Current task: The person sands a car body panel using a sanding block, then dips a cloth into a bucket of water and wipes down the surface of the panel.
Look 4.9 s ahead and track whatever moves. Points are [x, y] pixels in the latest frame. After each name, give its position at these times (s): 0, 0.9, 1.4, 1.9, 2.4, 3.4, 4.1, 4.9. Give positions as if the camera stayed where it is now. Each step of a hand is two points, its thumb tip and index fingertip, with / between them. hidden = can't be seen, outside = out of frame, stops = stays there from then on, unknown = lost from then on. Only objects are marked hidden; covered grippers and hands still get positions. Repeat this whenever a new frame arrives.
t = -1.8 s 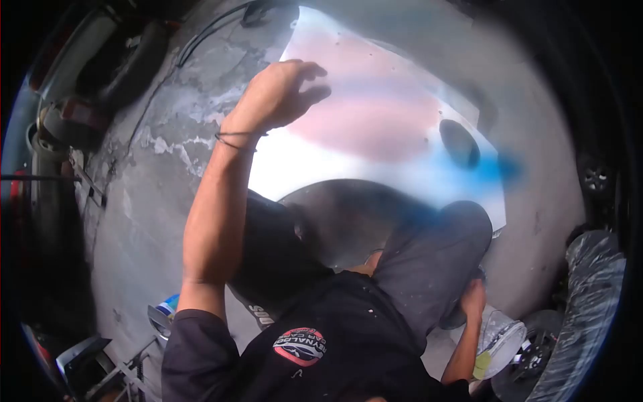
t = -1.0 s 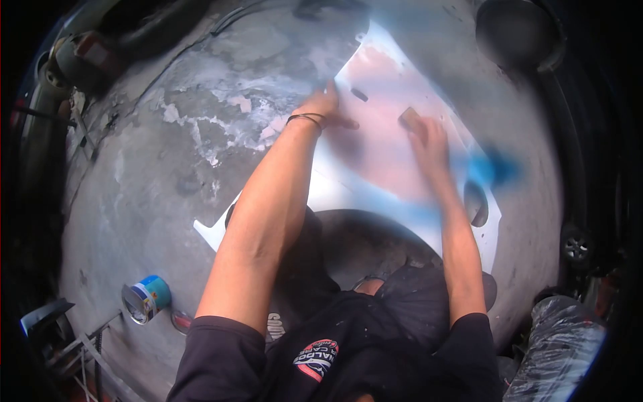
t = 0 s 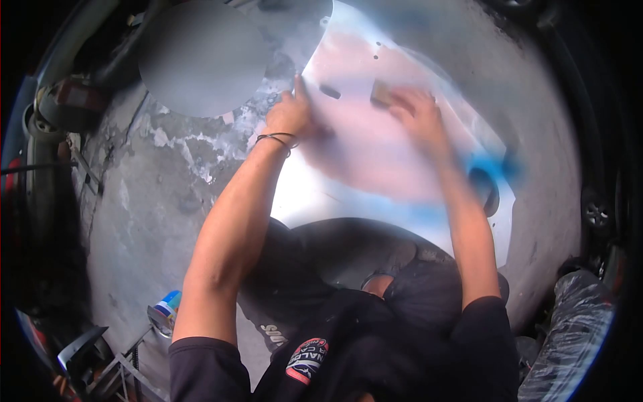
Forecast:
tan sanding block: [384, 94] [386, 90] [406, 92] [418, 105] [425, 102] [393, 45] [393, 40] [411, 66]
right hand: [398, 108]/[396, 92] [406, 107]/[401, 94] [421, 116]/[417, 100] [424, 120]/[425, 104] [427, 110]/[430, 98] [391, 55]/[394, 46] [389, 49]/[393, 44] [410, 75]/[417, 68]

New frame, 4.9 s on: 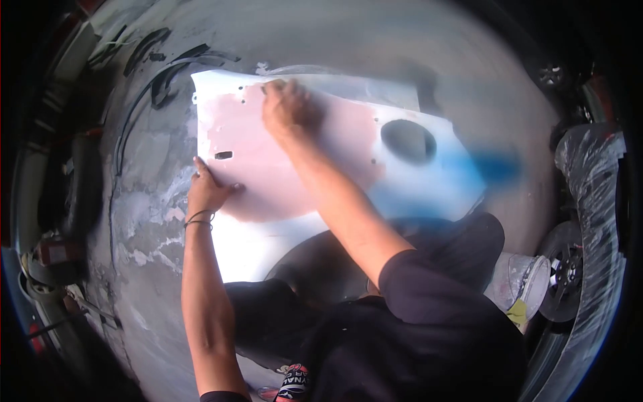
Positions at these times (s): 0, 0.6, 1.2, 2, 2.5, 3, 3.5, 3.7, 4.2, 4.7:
tan sanding block: [270, 89] [272, 91] [303, 92] [281, 78] [249, 96] [240, 104] [255, 143] [225, 135] [222, 139] [238, 137]
right hand: [274, 98]/[277, 87] [278, 101]/[280, 87] [304, 94]/[304, 86] [285, 84]/[284, 78] [256, 97]/[255, 89] [248, 110]/[244, 98] [268, 151]/[256, 141] [242, 143]/[232, 134] [239, 145]/[225, 137] [254, 141]/[243, 132]

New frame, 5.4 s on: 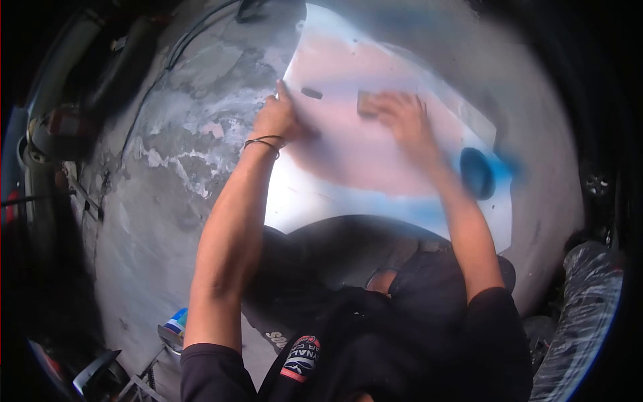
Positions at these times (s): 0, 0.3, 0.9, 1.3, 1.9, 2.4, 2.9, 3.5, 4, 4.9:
tan sanding block: [369, 105] [371, 92] [375, 72] [375, 70] [364, 46] [358, 57] [310, 36] [296, 58] [293, 60] [303, 55]
left hand: [314, 134]/[274, 82] [313, 133]/[274, 79] [312, 134]/[273, 81] [315, 133]/[275, 83] [310, 130]/[273, 81] [312, 130]/[274, 81] [313, 131]/[273, 80] [289, 109]/[276, 80] [305, 126]/[272, 85] [312, 131]/[271, 81]
right hand: [381, 113]/[372, 100] [383, 101]/[376, 85] [377, 82]/[377, 67] [378, 78]/[379, 66] [369, 55]/[373, 48] [360, 65]/[358, 52] [316, 47]/[311, 35] [306, 63]/[301, 48] [303, 69]/[293, 54] [312, 61]/[304, 45]

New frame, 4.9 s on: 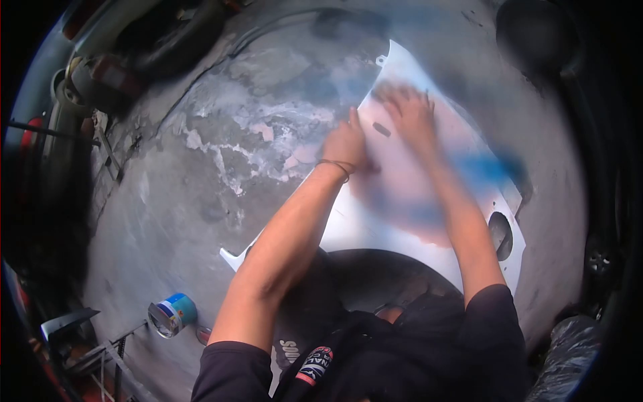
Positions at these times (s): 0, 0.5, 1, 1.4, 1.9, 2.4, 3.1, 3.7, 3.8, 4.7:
tan sanding block: [384, 92] [388, 89] [390, 112] [407, 141] [411, 142] [434, 145] [461, 159] [454, 189] [451, 187] [406, 216]
left hand: [373, 166]/[347, 107] [371, 162]/[347, 110] [372, 165]/[347, 108] [374, 167]/[347, 108] [376, 169]/[347, 109] [375, 168]/[350, 108] [373, 167]/[347, 107] [373, 168]/[347, 107] [373, 169]/[349, 108] [330, 183]/[318, 164]
right hand: [390, 101]/[386, 83] [394, 104]/[392, 90] [400, 129]/[395, 113] [419, 153]/[410, 138] [420, 156]/[413, 141] [441, 159]/[435, 146] [468, 174]/[464, 162] [461, 197]/[458, 182] [457, 199]/[453, 184] [416, 221]/[409, 206]

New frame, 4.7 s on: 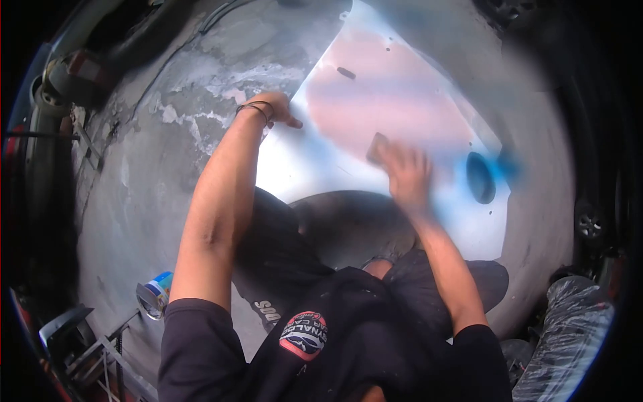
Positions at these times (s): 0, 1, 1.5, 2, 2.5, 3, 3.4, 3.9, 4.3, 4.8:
tan sanding block: [379, 150] [314, 74] [331, 57] [337, 62] [394, 139] [423, 168] [450, 142] [474, 126] [501, 171] [434, 170]
dark gray sandpaper sheet: hidden hidden hidden hidden [395, 113] [426, 140] [449, 121] [446, 114] [445, 142] [418, 172]
left hand: [300, 125]/[288, 111] [285, 127]/[280, 120] [286, 127]/[280, 120] [285, 125]/[278, 118] [345, 103]/[344, 91] [427, 130]/[427, 105] [442, 119]/[431, 101] [445, 106]/[451, 114] [446, 135]/[441, 130] [420, 164]/[404, 148]
right hand: [390, 155]/[381, 139] [317, 89]/[313, 70] [328, 76]/[329, 62] [334, 78]/[337, 61] [413, 119]/[392, 108] [458, 153]/[427, 146] [456, 147]/[453, 141] [474, 149]/[483, 128] [514, 184]/[502, 166] [434, 189]/[443, 164]

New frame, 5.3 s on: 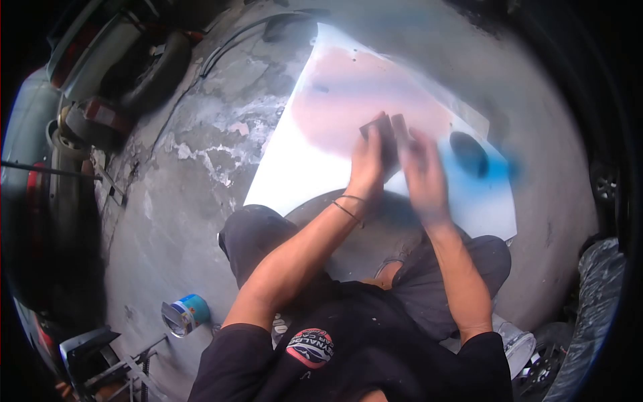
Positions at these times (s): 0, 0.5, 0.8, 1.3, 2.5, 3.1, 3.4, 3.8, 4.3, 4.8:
tan sanding block: [401, 135] [375, 131] [411, 133] [429, 132] hidden [509, 223] [357, 133] [316, 111] [296, 89] [289, 115]
dark gray sandpaper sheet: [382, 141] [365, 132] [403, 133] [425, 124] hidden hidden hidden hidden hidden hidden
left hand: [372, 125]/[382, 120] [345, 118]/[372, 102] [392, 121]/[407, 104] [426, 135]/[426, 99] [290, 71]/[293, 64] [297, 145]/[273, 133] [294, 147]/[269, 132] [296, 155]/[268, 129] stops
right hand: [408, 155]/[410, 133] [381, 156]/[387, 129] [412, 159]/[425, 131] [425, 156]/[435, 129] [450, 280]/[454, 279] [506, 237]/[513, 221] [372, 147]/[363, 129] [325, 123]/[319, 106] [302, 97]/[300, 87] [297, 113]/[292, 103]

